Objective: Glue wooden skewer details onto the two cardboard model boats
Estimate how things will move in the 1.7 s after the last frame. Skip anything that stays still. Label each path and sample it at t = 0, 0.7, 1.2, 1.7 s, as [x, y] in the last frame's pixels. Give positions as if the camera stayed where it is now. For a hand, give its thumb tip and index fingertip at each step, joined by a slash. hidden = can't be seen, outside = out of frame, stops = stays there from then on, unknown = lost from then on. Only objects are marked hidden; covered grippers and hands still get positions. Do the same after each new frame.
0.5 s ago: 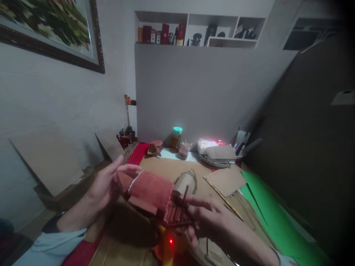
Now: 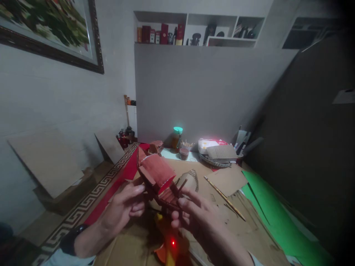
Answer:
red cardboard model boat: [159, 180] [225, 206] [222, 202] [223, 199]
left hand: [147, 187]/[146, 187] [179, 221]/[180, 210] [186, 216]/[177, 209] [181, 219]/[174, 228]
right hand: [176, 196]/[174, 191] [250, 242]/[239, 222] [239, 227]/[233, 215] [238, 222]/[234, 213]

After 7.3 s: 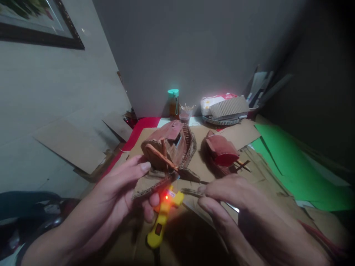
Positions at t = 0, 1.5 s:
small brown cardboard model with stick details: [165, 154] [179, 163]
left hand: [155, 168]/[163, 157] [170, 177]/[179, 164]
right hand: [206, 195]/[203, 202] [223, 191]/[238, 188]

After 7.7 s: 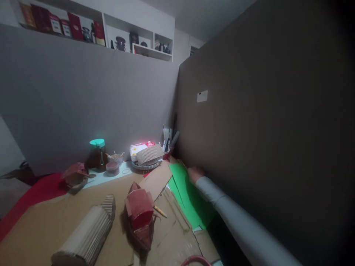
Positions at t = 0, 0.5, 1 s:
wooden skewer piece: hidden [188, 160] [134, 220]
right hand: [186, 178]/[189, 174] [183, 169]/[186, 166] [143, 228]/[157, 255]

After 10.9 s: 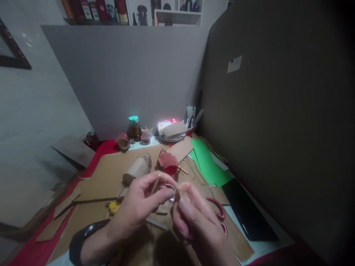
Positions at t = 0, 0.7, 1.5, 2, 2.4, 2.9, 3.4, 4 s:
wooden skewer piece: [156, 185] [159, 202] [181, 206] [169, 213] [153, 201] [156, 200] [156, 184] [160, 180]
wooden skewer piece: [179, 194] [207, 168] [202, 184] [193, 188] [193, 180] [194, 184] [194, 184] hidden
left hand: [177, 188]/[177, 190] [176, 206]/[168, 223] [182, 217]/[184, 243] [171, 226]/[156, 258] [155, 212]/[155, 227] [157, 211]/[156, 233] [143, 200]/[148, 193] [130, 191]/[129, 202]
right hand: [179, 195]/[175, 202] [209, 161]/[204, 169] [188, 185]/[198, 200] [186, 186]/[187, 196] [198, 190]/[198, 193] [159, 203]/[157, 205] [155, 174]/[156, 183] [160, 177]/[160, 183]

